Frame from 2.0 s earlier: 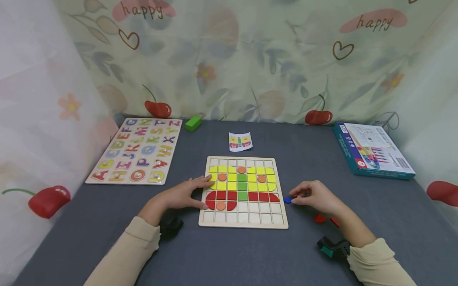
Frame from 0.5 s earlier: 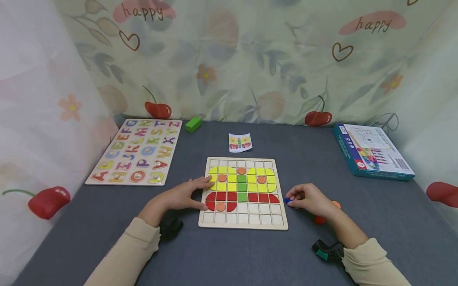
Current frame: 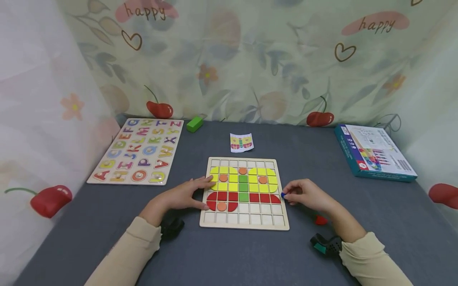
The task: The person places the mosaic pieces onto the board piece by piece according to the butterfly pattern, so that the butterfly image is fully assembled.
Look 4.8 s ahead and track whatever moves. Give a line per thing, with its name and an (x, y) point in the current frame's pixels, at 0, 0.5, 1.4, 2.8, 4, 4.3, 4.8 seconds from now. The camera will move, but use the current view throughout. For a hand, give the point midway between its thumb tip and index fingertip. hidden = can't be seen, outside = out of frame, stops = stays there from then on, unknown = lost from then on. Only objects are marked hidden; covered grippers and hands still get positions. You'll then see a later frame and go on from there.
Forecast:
blue semicircle mosaic piece: (283, 195) (256, 196) (243, 204) stops
right hand: (281, 194) (255, 195) (244, 204) (242, 204) (307, 206) (314, 214) (315, 217)

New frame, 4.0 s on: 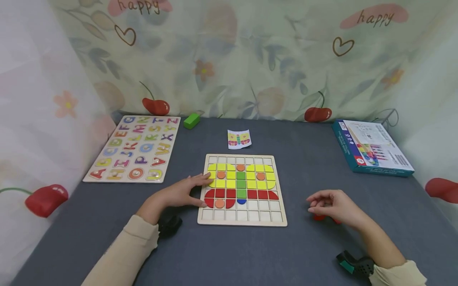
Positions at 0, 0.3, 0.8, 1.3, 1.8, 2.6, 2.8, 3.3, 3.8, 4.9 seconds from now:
red quarter-circle mosaic piece: (318, 217) (318, 215) (318, 216) (310, 208) (283, 197) (253, 204) stops
right hand: (305, 202) (312, 210) (313, 213) (307, 208) (281, 195) (254, 199) (254, 201) (259, 200) (295, 193) (330, 199)

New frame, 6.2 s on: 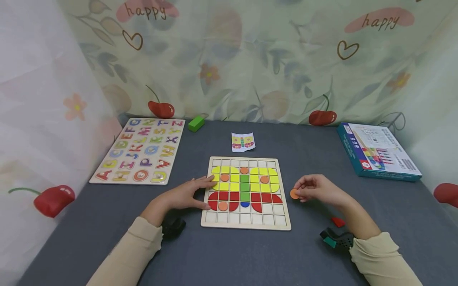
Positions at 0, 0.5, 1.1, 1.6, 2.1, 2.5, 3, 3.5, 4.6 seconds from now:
orange round mosaic piece: (295, 194) (275, 199) (268, 208) stops
red quarter-circle mosaic piece: (338, 222) (338, 222) (338, 222) (338, 222) (338, 222) (338, 222) (338, 220) (334, 219) (280, 206)
right hand: (292, 189) (273, 194) (267, 202) (284, 199) (313, 202) (330, 210) (332, 218) (329, 217) (279, 202)

